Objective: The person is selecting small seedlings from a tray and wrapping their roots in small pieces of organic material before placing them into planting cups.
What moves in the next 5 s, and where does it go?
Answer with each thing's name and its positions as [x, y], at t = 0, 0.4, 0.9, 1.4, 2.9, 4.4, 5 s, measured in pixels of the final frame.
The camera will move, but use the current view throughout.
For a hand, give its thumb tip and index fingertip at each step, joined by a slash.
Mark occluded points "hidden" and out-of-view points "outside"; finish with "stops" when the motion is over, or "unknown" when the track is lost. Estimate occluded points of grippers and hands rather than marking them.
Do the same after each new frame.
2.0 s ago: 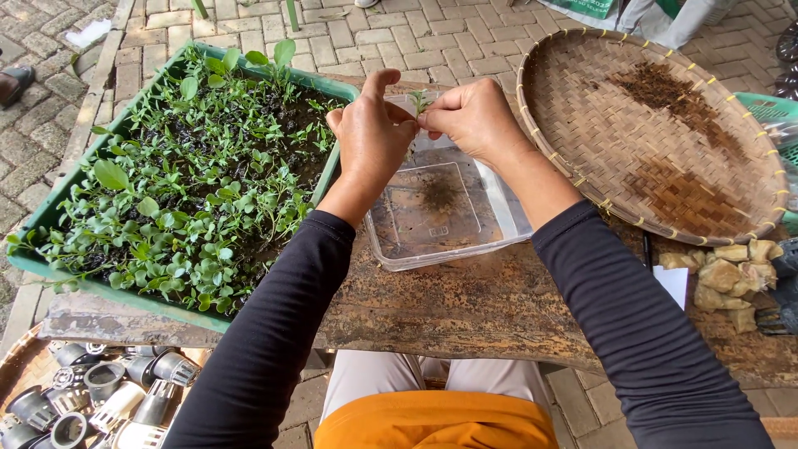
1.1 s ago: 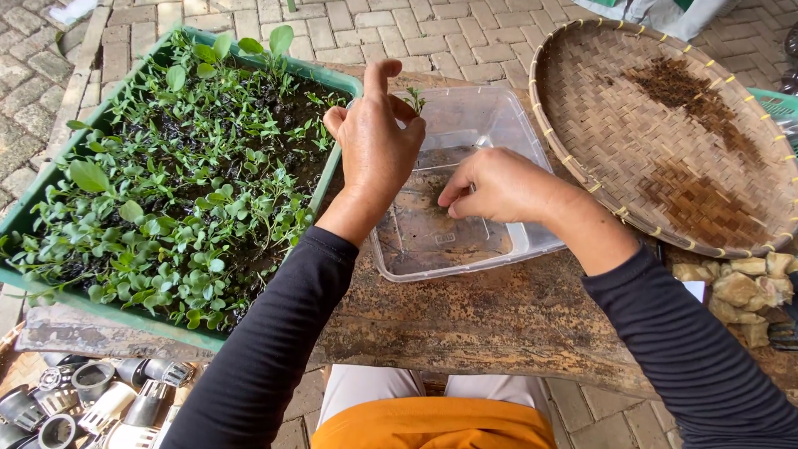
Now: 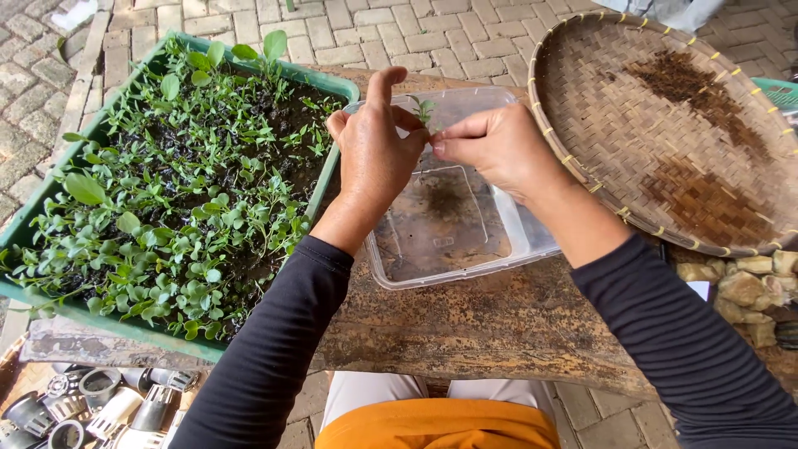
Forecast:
small green seedling: [423, 117] [422, 112] [427, 117] [424, 110] [423, 103] [445, 113] [426, 132]
left hand: [418, 134]/[399, 70] [425, 130]/[395, 62] [428, 133]/[399, 62] [422, 127]/[387, 57] [431, 118]/[386, 54] [450, 135]/[413, 43] [417, 143]/[389, 60]
right hand: [436, 150]/[436, 141] [431, 145]/[431, 114] [424, 150]/[428, 113] [443, 163]/[424, 135] [451, 148]/[439, 121] [464, 114]/[458, 118] [430, 162]/[434, 152]

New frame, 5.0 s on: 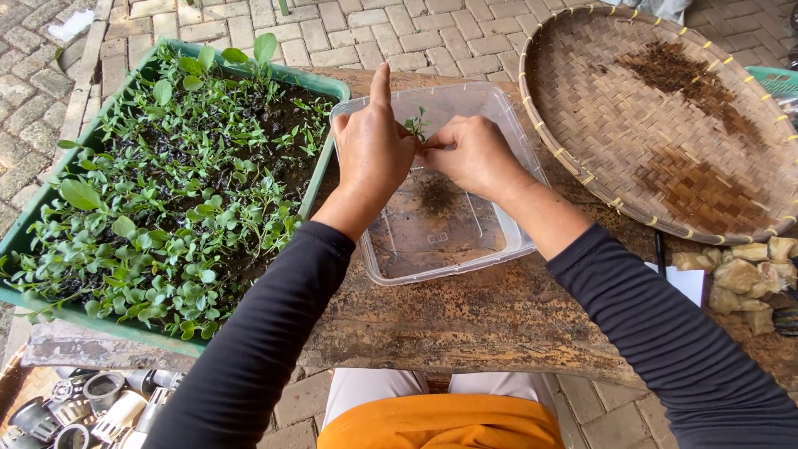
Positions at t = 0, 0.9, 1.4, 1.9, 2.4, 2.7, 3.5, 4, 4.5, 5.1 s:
small green seedling: [416, 130] [428, 139] stops
left hand: [408, 141]/[376, 60] [431, 151]/[398, 78] [419, 155]/[393, 69] [424, 160]/[386, 70] [419, 153]/[386, 67] [420, 155]/[388, 69] stops
right hand: [421, 159]/[426, 149] [425, 171]/[438, 164] [423, 185]/[424, 174] [433, 199]/[436, 187] [430, 194]/[433, 183] [428, 194]/[432, 183] [429, 193]/[435, 183] [424, 190]/[432, 177] [424, 191]/[434, 182] [430, 197]/[434, 188]

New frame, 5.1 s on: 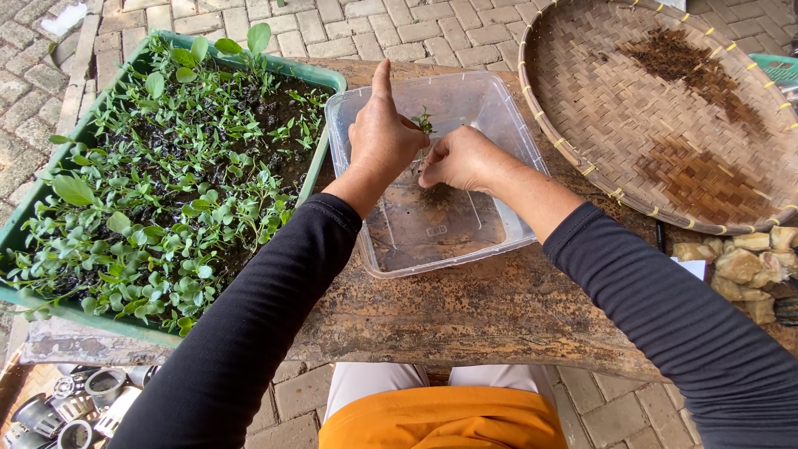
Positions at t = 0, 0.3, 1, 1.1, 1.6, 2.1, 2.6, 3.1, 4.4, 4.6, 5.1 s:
small green seedling: [424, 126] [424, 126] [422, 123] [422, 123] [421, 118] [467, 111] [501, 108] [551, 112] [609, 197] [614, 195] [629, 189]
round woven bamboo tray: [662, 114] [662, 114] [662, 114] [662, 114] [662, 114] [662, 114] [662, 114] [651, 118] [602, 120] stops
left hand: [420, 144]/[378, 56] [419, 142]/[378, 57] [418, 140]/[376, 56] [417, 141]/[376, 56] [418, 137]/[373, 52] [446, 122]/[420, 17] [482, 121]/[462, 20] [530, 125]/[522, 21] [579, 181]/[622, 135] [583, 187]/[637, 150] [657, 274]/[673, 254]
right hand: [424, 188]/[428, 178] [422, 183]/[424, 176] [429, 183]/[427, 176] [427, 182]/[425, 175] [438, 183]/[438, 170] [505, 168]/[489, 165] [566, 181]/[591, 145] [567, 188]/[568, 180] [683, 251]/[688, 241] [778, 252]/[781, 246] [797, 234]/outside

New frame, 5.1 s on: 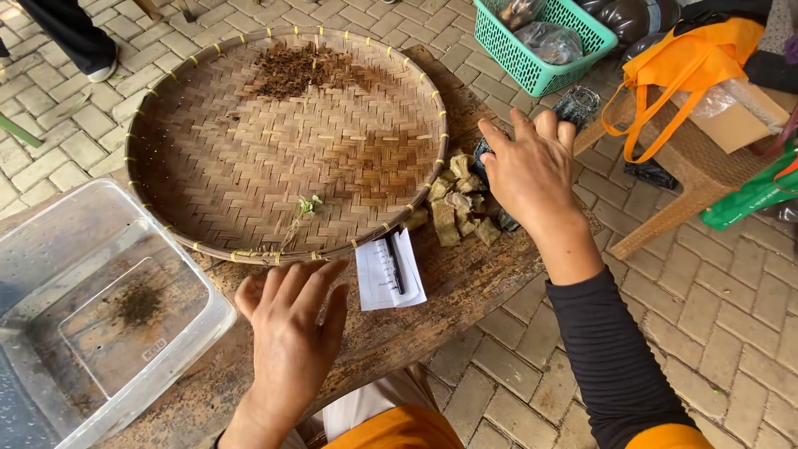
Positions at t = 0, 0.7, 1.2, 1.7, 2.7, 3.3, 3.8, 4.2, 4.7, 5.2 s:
black plastic net cup: [485, 144] [469, 133] [349, 289] [278, 365] [277, 340] stops
tan rockwool cube: hidden hidden hidden [441, 227] [443, 213] [442, 223] [391, 260] [329, 313] [312, 320] [285, 329]
left hand: [342, 287]/[341, 261] [348, 310]/[332, 276] [366, 351]/[277, 282] [310, 380]/[223, 336] [297, 378]/[203, 364] [276, 383]/[211, 366] [346, 336]/[316, 290] [339, 327]/[329, 299] [309, 330]/[310, 305] [294, 345]/[276, 337]
right hand: [487, 156]/[487, 127] [492, 132]/[486, 94] [395, 266]/[373, 244] [396, 281]/[393, 274] [440, 225]/[448, 201] [443, 232]/[448, 217] [412, 254]/[397, 233] [360, 319]/[353, 296] [353, 314]/[345, 302] [335, 311]/[328, 303]

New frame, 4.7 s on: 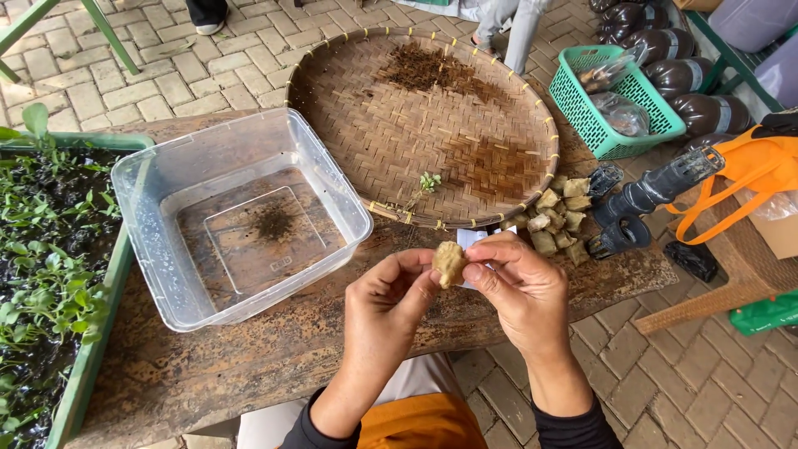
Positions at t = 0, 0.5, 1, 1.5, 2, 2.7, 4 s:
tan rockwool cube: [448, 263] [428, 262] [400, 257] [331, 206] [330, 194] [291, 177] [263, 186]
left hand: [434, 274]/[436, 254] [421, 281]/[408, 270] [397, 276]/[389, 262] [325, 213]/[328, 212] [323, 207]/[326, 203] [271, 198]/[250, 160] [272, 206]/[263, 177]
right hand: [471, 273]/[472, 259] [459, 264]/[459, 255] [423, 264]/[421, 250] [351, 221]/[347, 194] [346, 205]/[348, 180] [310, 194]/[315, 176] [273, 189]/[267, 181]

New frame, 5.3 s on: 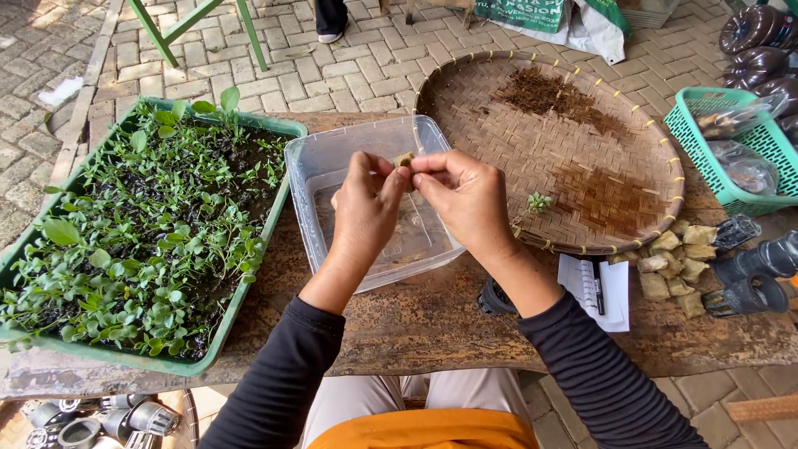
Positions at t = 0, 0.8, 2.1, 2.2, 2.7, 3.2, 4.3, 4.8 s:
small green seedling: [536, 203] [536, 203] [536, 203] [536, 203] [531, 191] [549, 190] [554, 200] [550, 209]
tan rockwool cube: [405, 165] [415, 171] [390, 182] [389, 184] [385, 188] [386, 187] [379, 190] [399, 189]
left hand: [405, 168]/[382, 169] [404, 174]/[399, 178] [371, 181]/[372, 180] [370, 183]/[373, 181] [367, 186]/[366, 183] [367, 186]/[365, 181] [360, 190]/[359, 185] [382, 187]/[381, 183]
right hand: [418, 176]/[415, 161] [421, 177]/[433, 155] [554, 183]/[548, 178] [547, 190]/[543, 185] [544, 194]/[545, 193] [572, 177]/[573, 173] [578, 212]/[571, 206] [591, 207]/[592, 205]

